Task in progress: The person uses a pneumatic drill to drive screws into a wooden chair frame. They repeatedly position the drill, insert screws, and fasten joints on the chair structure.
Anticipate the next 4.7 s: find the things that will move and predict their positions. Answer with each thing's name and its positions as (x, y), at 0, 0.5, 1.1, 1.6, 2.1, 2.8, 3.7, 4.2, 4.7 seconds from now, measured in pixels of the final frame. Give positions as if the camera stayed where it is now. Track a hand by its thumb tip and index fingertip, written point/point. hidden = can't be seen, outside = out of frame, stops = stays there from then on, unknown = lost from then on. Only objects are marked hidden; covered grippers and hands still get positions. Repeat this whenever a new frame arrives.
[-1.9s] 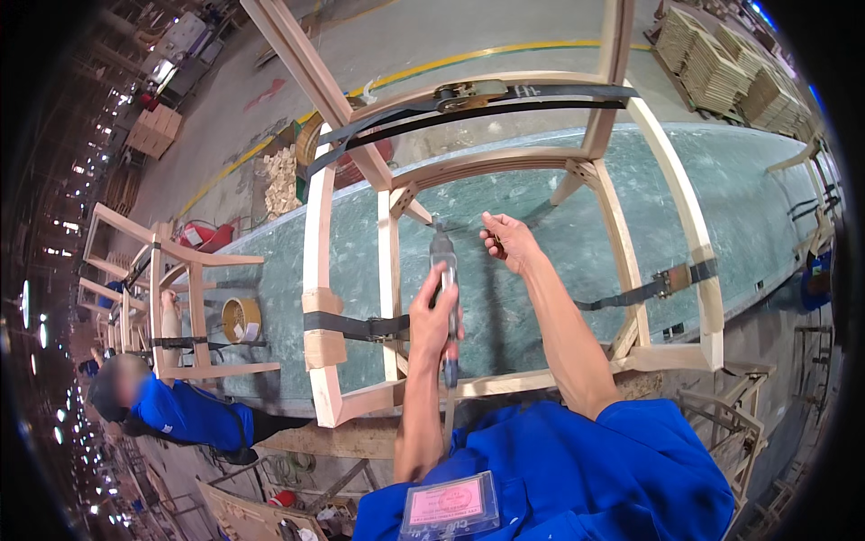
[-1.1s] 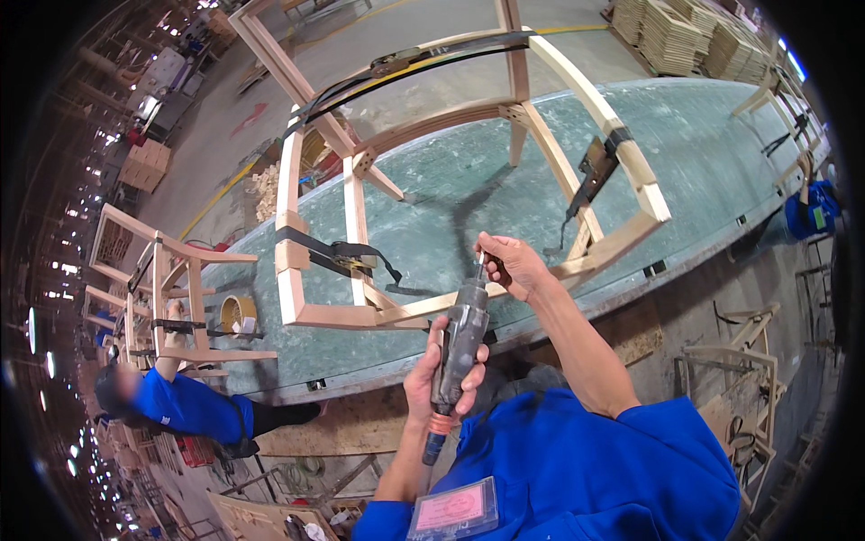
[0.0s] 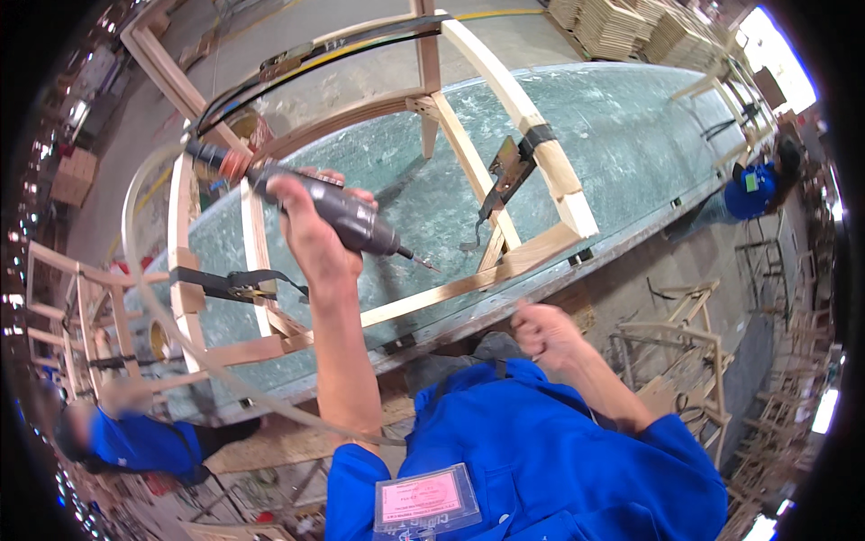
grey pneumatic drill with air hose: (322, 206) (402, 176) (436, 185) (446, 196) (450, 198) (415, 181) (350, 285) (345, 251) (401, 194)
handful of screws: hidden hidden hidden hidden hidden (560, 314) (480, 298) hidden hidden
left hand: (274, 182)/(314, 174) (398, 143)/(404, 159) (442, 152)/(445, 171) (454, 168)/(455, 186) (460, 170)/(459, 188) (419, 151)/(422, 161) (337, 277)/(348, 237) (318, 236)/(338, 217) (402, 162)/(407, 178)
right hand: (521, 299)/(520, 323) (492, 245)/(510, 248) (498, 250)/(514, 243) (499, 253)/(508, 241) (500, 250)/(509, 247) (561, 297)/(553, 292) (495, 270)/(479, 277) (477, 275)/(459, 279) (571, 241)/(565, 239)

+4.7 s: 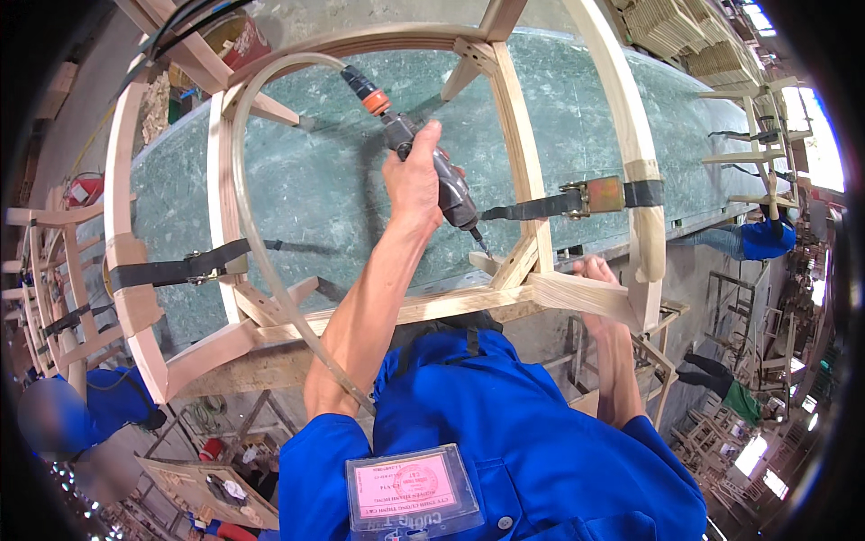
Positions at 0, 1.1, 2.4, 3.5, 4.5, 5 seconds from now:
grey pneumatic drill with air hose: (422, 162) (467, 179) (270, 391) (308, 249) (364, 225) (369, 228)
left hand: (435, 123)/(432, 140) (488, 152)/(480, 167) (225, 406)/(223, 354) (272, 234)/(294, 212) (349, 197)/(359, 206) (353, 198)/(365, 204)
right hand: (592, 260)/(586, 253) (591, 241)/(581, 237) (425, 310)/(418, 308) (519, 301)/(506, 304) (521, 186)/(503, 186) (523, 188)/(507, 186)

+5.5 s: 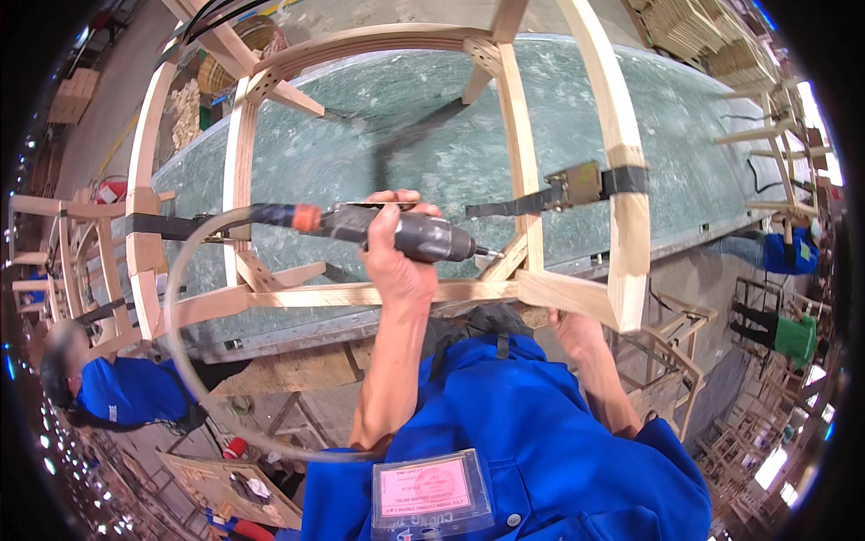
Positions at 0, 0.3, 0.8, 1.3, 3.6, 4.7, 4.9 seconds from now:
grey pneumatic drill with air hose: (392, 230) (353, 337) (323, 363) (377, 219) (169, 408) (264, 136) (278, 146)
handful of screws: hidden (488, 313) (465, 300) hidden (340, 290) hidden hidden
left hand: (388, 209)/(388, 194) (330, 334)/(334, 280) (302, 365)/(287, 313) (356, 192)/(367, 191) (149, 423)/(132, 357) (292, 97)/(288, 113) (308, 118)/(296, 131)
right hand: (568, 284)/(560, 285) (505, 291)/(488, 305) (482, 269)/(465, 274) (575, 300)/(561, 296) (351, 254)/(334, 272) (311, 260)/(310, 279) (263, 252)/(264, 267)

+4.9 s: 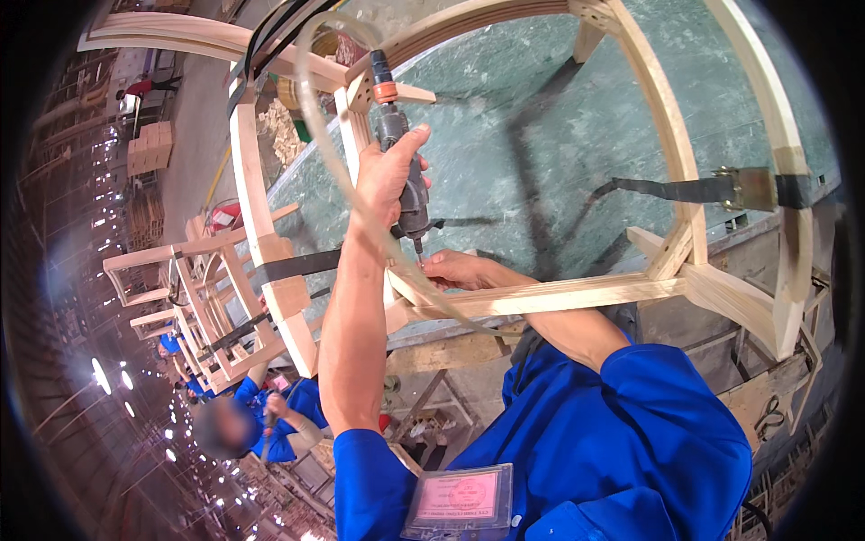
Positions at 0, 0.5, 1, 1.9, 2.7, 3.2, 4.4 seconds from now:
grey pneumatic drill with air hose: (401, 165) (405, 184) (418, 199) (408, 216) (409, 225) (413, 226) (284, 351)
left hand: (425, 130)/(415, 144) (428, 153)/(418, 169) (442, 172)/(430, 185) (428, 186)/(418, 201) (431, 193)/(421, 209) (434, 198)/(426, 214) (243, 354)/(248, 311)
right hand: (411, 267)/(414, 280) (406, 286)/(413, 288) (407, 285)/(418, 290) (415, 300)/(417, 297) (412, 303)/(418, 306) (424, 274)/(420, 277) (496, 277)/(484, 287)

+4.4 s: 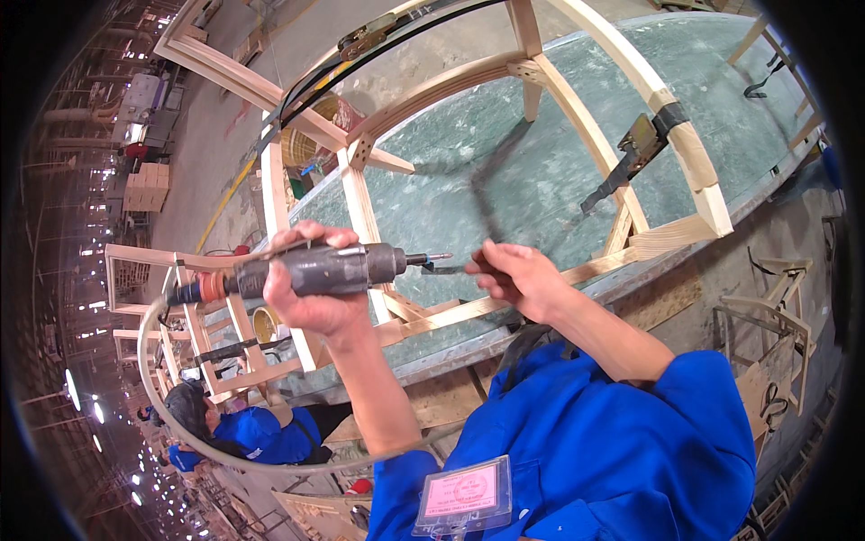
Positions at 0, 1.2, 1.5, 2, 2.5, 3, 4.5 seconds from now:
grey pneumatic drill with air hose: (314, 272) (354, 174) (400, 205) (414, 226) (416, 237) (415, 241) (477, 272)
left hand: (277, 265)/(291, 233) (349, 137)/(363, 148) (414, 174)/(408, 184) (432, 200)/(424, 213) (436, 214)/(426, 223) (437, 214)/(428, 223) (541, 242)/(532, 231)
right hand: (484, 251)/(474, 265) (434, 262)/(436, 263) (416, 296)/(426, 293) (426, 311)/(438, 310) (454, 305)/(457, 308) (455, 239)/(452, 249) (420, 314)/(425, 300)

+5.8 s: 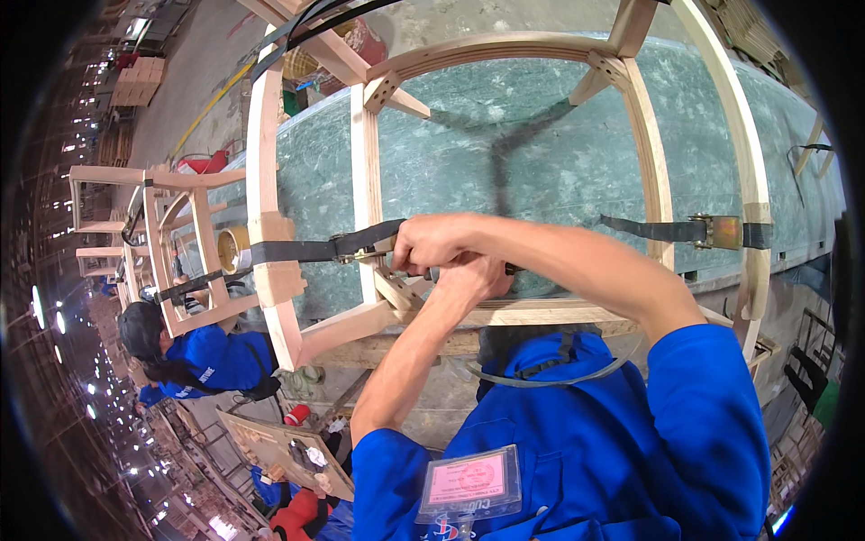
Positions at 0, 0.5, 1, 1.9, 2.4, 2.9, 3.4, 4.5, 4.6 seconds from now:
grey pneumatic drill with air hose: (487, 273) (481, 267) (477, 266) (542, 257) (517, 273) (507, 272) (494, 261) (485, 257) (485, 253)
left hand: (506, 272)/(506, 246) (499, 270)/(493, 254) (494, 271)/(489, 256) (562, 274)/(568, 249) (546, 288)/(546, 259) (532, 278)/(527, 259) (517, 266)/(517, 246) (505, 258)/(505, 241) (504, 254)/(504, 238)
right hand: (424, 263)/(396, 267) (521, 179)/(522, 175) (509, 180)/(513, 180) (439, 258)/(454, 261) (427, 277)/(438, 283) (419, 275)/(426, 277) (453, 234)/(454, 234) (372, 187)/(365, 179) (396, 170)/(384, 150)

